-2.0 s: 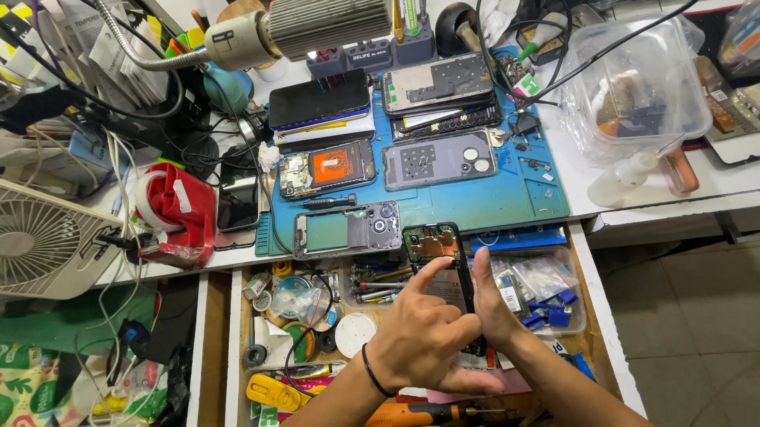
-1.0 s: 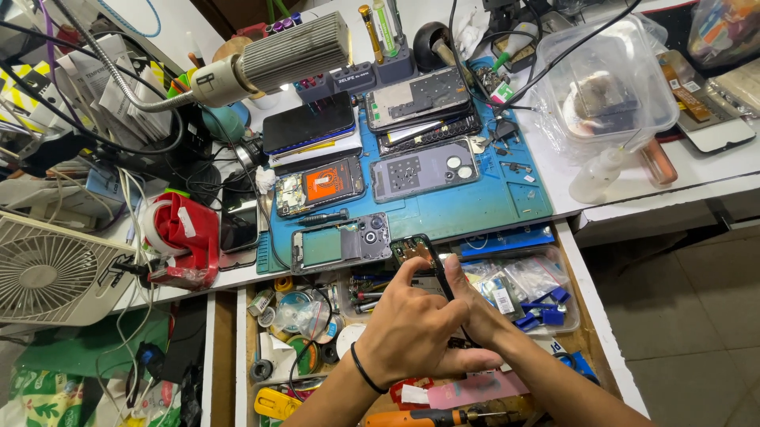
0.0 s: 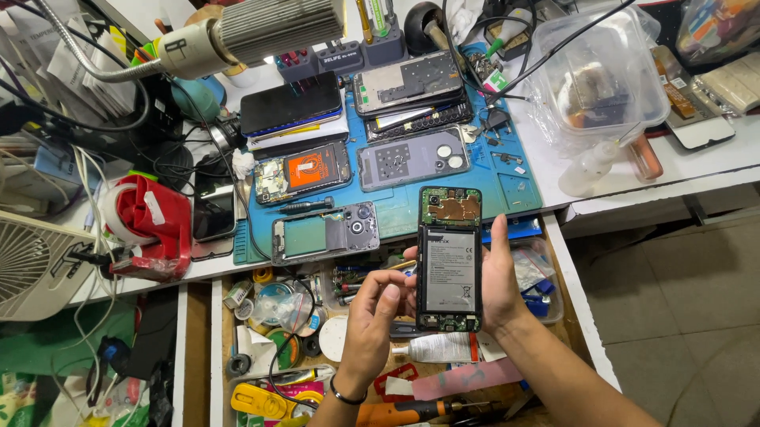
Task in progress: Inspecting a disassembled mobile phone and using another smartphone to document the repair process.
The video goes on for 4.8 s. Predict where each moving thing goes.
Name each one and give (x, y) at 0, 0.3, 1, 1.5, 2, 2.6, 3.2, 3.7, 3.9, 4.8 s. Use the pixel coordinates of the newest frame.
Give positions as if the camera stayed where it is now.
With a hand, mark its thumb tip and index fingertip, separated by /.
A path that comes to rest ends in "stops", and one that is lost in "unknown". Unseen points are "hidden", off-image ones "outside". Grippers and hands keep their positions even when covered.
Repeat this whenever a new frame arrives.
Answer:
opened phone with exposed grey battery and green circuit board: (450, 260) (449, 255) (452, 248) (441, 247) (424, 248) (434, 238) (451, 244) (442, 246) (442, 246) (422, 250)
left hand: (394, 288)/(411, 281) (406, 299)/(419, 290) (418, 312)/(419, 272) (425, 325)/(400, 260) (413, 333)/(383, 259) (412, 333)/(382, 269) (391, 311)/(380, 272) (383, 308)/(377, 283) (385, 307)/(381, 281) (392, 326)/(391, 294)
right hand: (503, 216)/(409, 253) (501, 214)/(423, 248) (498, 217)/(439, 217) (465, 238)/(435, 225) (436, 262)/(414, 223) (443, 258)/(428, 220) (440, 283)/(433, 276) (429, 286)/(433, 299) (427, 288)/(422, 283) (431, 266)/(417, 235)

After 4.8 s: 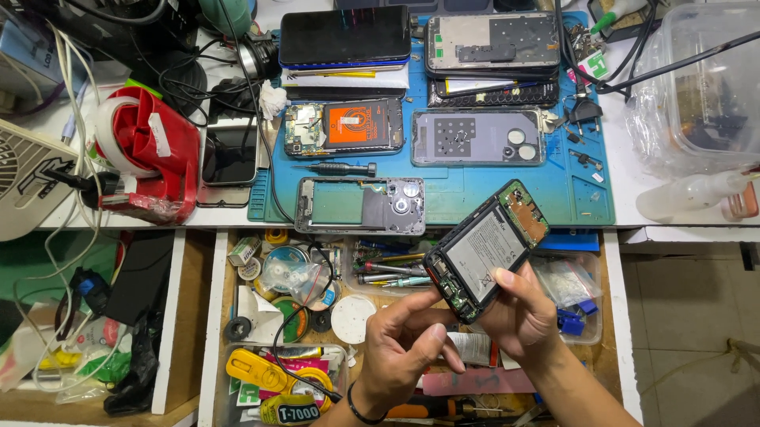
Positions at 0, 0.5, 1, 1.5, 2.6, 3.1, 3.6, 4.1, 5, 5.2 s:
opened phone with exposed grey battery and green circuit board: (487, 251) (483, 254) (492, 250) (510, 244) (462, 253) (474, 341) (468, 328) (466, 326) (468, 331) (470, 334)
left hand: (442, 332)/(443, 295) (447, 337)/(458, 297) (448, 336)/(453, 297) (449, 329)/(449, 297) (378, 273)/(365, 229) (440, 286)/(445, 244) (446, 287)/(446, 270) (447, 287)/(452, 271) (444, 294)/(444, 285) (444, 298)/(443, 277)
right hand: (499, 273)/(481, 232) (500, 271)/(481, 234) (505, 272)/(487, 230) (511, 274)/(504, 224) (475, 300)/(453, 264) (470, 324)/(432, 303) (464, 310)/(436, 293) (457, 310)/(436, 298) (463, 318)/(434, 303) (469, 322)/(436, 295)

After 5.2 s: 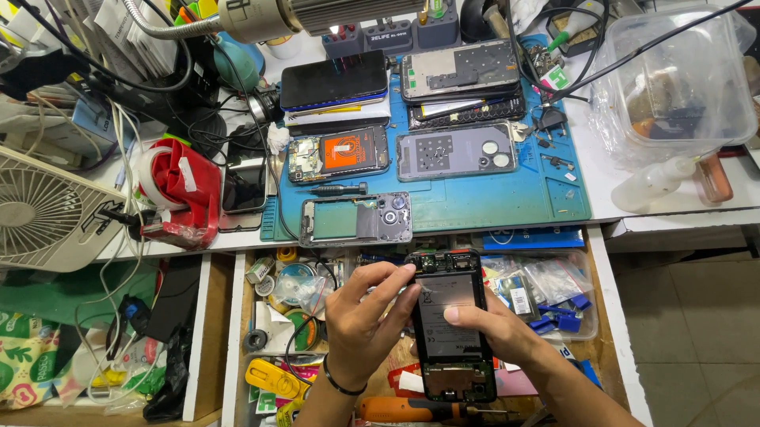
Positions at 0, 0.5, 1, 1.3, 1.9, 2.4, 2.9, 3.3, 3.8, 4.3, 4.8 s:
left hand: (414, 286)/(409, 267) (412, 290)/(415, 277) (405, 291)/(402, 284) (388, 277)/(385, 271) (387, 269)/(395, 265) (393, 276)/(400, 279) (387, 268)/(386, 257) (394, 275)/(402, 263) (396, 280)/(396, 281) (394, 272)/(399, 284) (389, 274)/(388, 288)
right hand: (448, 312)/(423, 293) (452, 314)/(420, 307) (455, 312)/(419, 306) (447, 304)/(416, 314) (434, 309)/(408, 310) (437, 312)/(412, 318) (431, 308)/(412, 301) (435, 309)/(427, 293) (428, 314)/(413, 300) (435, 315)/(415, 296) (434, 315)/(414, 291)

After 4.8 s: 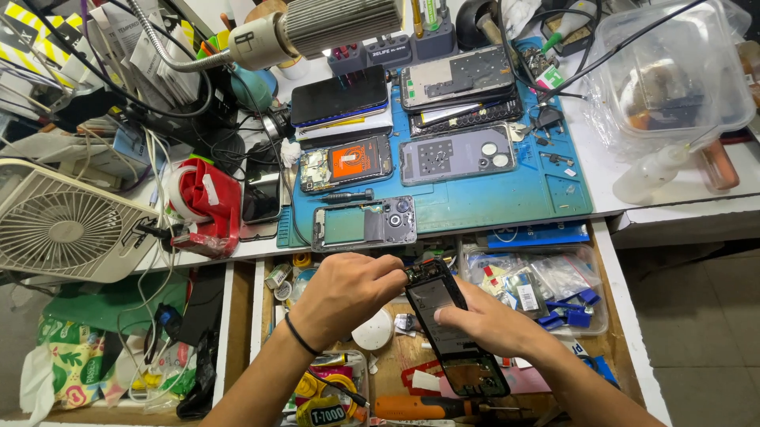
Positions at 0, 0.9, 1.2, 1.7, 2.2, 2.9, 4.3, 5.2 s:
opened phone with exposed grey battery and green circuit board: (455, 329) (461, 322) (462, 322) (460, 326) (471, 358) (455, 252) (505, 249) (512, 248)
left hand: (392, 273)/(391, 286) (406, 281)/(411, 273) (406, 281)/(421, 271) (396, 293)/(415, 282) (418, 363)/(454, 267) (443, 301)/(357, 228) (485, 311)/(480, 309) (488, 324)/(477, 313)
right hand: (435, 310)/(419, 290) (442, 307)/(422, 290) (454, 308)/(426, 300) (455, 314)/(420, 302) (449, 348)/(424, 354) (486, 295)/(442, 284) (497, 260)/(464, 213) (494, 262)/(466, 210)

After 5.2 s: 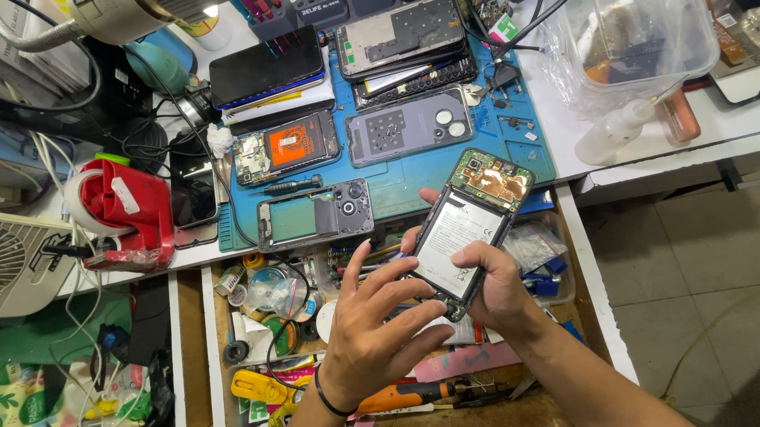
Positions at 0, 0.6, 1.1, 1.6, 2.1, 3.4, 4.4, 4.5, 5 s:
opened phone with exposed grey battery and green circuit board: (473, 234) (495, 229) (499, 233) (497, 228) (500, 230) (497, 231) (474, 232) stops
left hand: (452, 326)/(439, 315) (449, 307)/(431, 313) (448, 297)/(429, 310) (444, 295)/(431, 310) (445, 297)/(432, 319) (456, 312)/(436, 325) (405, 301)/(405, 297) (406, 303)/(407, 296) (413, 297)/(412, 285)
right hand: (454, 253)/(420, 194) (460, 258)/(453, 183) (459, 261)/(460, 186) (456, 254)/(456, 186) (459, 255)/(463, 186) (467, 254)/(460, 185) (462, 260)/(433, 194) (460, 262)/(429, 196) (456, 256)/(425, 195)

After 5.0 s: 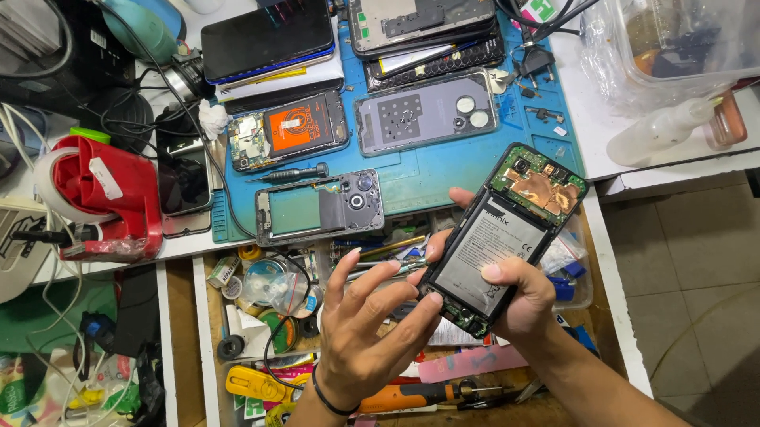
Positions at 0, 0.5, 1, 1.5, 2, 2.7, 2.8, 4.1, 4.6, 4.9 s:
opened phone with exposed grey battery and green circuit board: (505, 240) (493, 242) (498, 239) (517, 220) (519, 203) (509, 194) (509, 193) (522, 236) (521, 242) (529, 240)
left hand: (435, 311)/(436, 298) (435, 308)/(428, 300) (435, 284)/(429, 282) (429, 180)/(421, 188) (400, 204)/(415, 186) (414, 202)/(418, 183) (414, 206)/(420, 184) (417, 325)/(419, 307) (481, 334)/(467, 321) (481, 329)/(466, 322)
right hand: (488, 269)/(451, 196) (478, 272)/(441, 202) (476, 263)/(448, 195) (493, 237)/(478, 178) (493, 221)/(483, 170) (482, 202)/(481, 173) (482, 202)/(481, 175) (502, 259)/(480, 186) (491, 267)/(478, 193) (493, 268)/(482, 193)

